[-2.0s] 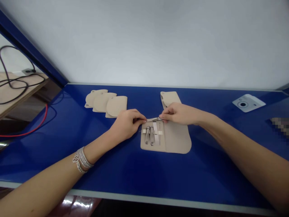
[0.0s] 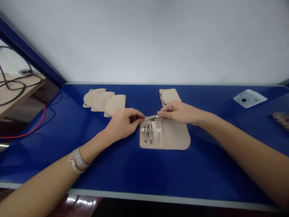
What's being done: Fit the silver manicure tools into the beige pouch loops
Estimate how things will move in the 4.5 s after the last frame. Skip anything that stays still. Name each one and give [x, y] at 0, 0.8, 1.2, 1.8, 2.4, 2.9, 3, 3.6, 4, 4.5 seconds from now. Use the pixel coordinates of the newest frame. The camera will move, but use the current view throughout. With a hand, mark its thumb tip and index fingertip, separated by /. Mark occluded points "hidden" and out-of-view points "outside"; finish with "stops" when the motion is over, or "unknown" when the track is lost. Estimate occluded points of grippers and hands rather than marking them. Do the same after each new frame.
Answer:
left hand: [141, 120]/[145, 119] [144, 120]/[144, 119] [142, 120]/[144, 119] [142, 121]/[143, 118] [143, 116]/[141, 113] [145, 117]/[144, 114] stops
right hand: [155, 115]/[165, 123] [156, 112]/[165, 121] [157, 110]/[166, 118] [157, 115]/[160, 118] [155, 114]/[159, 117] [157, 112]/[164, 115] [157, 112]/[165, 115] [157, 112]/[160, 114] [156, 113]/[159, 115] [156, 114]/[156, 115]

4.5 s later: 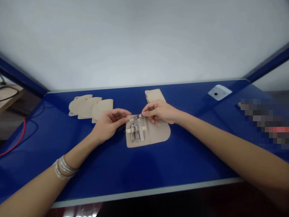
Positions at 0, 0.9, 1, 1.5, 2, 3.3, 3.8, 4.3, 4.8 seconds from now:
silver nail clipper: [136, 117] [137, 118] [137, 119] [136, 118] [133, 112] [133, 116] [134, 116] [135, 114] [130, 113]
left hand: [131, 120]/[131, 116] [132, 124]/[132, 122] [133, 124]/[133, 122] [134, 128]/[132, 123] [131, 118]/[130, 118] [125, 114]/[125, 119] stops

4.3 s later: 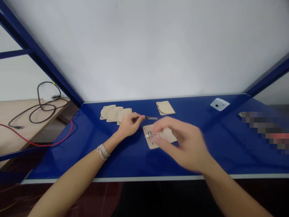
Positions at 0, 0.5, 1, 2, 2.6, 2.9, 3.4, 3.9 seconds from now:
silver nail clipper: [151, 118] [147, 118] [153, 112] [149, 117] [147, 119] [147, 119] [146, 119] [147, 122]
left hand: [144, 117]/[143, 121] [145, 116]/[144, 121] [147, 124]/[143, 126] [149, 121]/[146, 118] [149, 121]/[144, 120] [149, 121]/[144, 120] [148, 119]/[143, 120] [148, 118]/[143, 118]
right hand: [154, 141]/[149, 137] [150, 118]/[148, 117] [154, 115]/[150, 116] [148, 124]/[147, 114] [147, 126]/[145, 116] stops

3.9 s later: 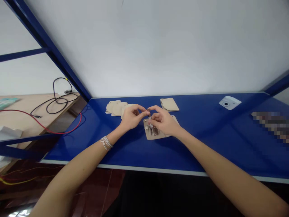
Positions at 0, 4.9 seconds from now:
right hand: [149, 121]/[147, 112] [153, 110]/[151, 112]

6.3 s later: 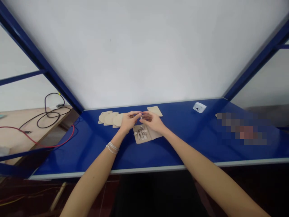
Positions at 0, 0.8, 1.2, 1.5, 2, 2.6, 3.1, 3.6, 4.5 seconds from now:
right hand: [140, 121]/[141, 114] [141, 122]/[140, 119] [141, 121]/[142, 122] [141, 122]/[141, 121] [141, 122]/[140, 120] [141, 121]/[142, 121] [142, 121]/[141, 118] [141, 120]/[141, 118] [142, 115]/[144, 119]

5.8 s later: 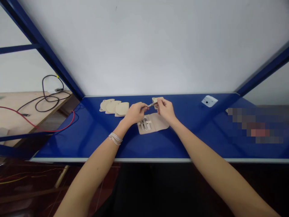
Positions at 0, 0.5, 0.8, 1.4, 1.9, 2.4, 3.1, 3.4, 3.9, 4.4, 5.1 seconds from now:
silver nail clipper: [152, 105] [151, 104] [152, 105] [152, 105] [153, 106] [154, 111] stops
left hand: [145, 109]/[148, 110] [145, 104]/[148, 106] [146, 105]/[150, 105] [147, 106]/[150, 104] [147, 108]/[150, 106] [150, 112]/[153, 112] [149, 114]/[153, 115] [149, 115]/[153, 116] [151, 115]/[153, 117] [151, 113]/[151, 117] [153, 113]/[148, 118]
right hand: [157, 97]/[156, 106] [155, 102]/[154, 105] [154, 104]/[154, 105] [156, 102]/[157, 105] [154, 102]/[155, 106] [152, 106]/[154, 111] [151, 107]/[155, 114] [151, 107]/[154, 115] [151, 107]/[154, 115] [152, 106]/[154, 112] [152, 105]/[153, 111]

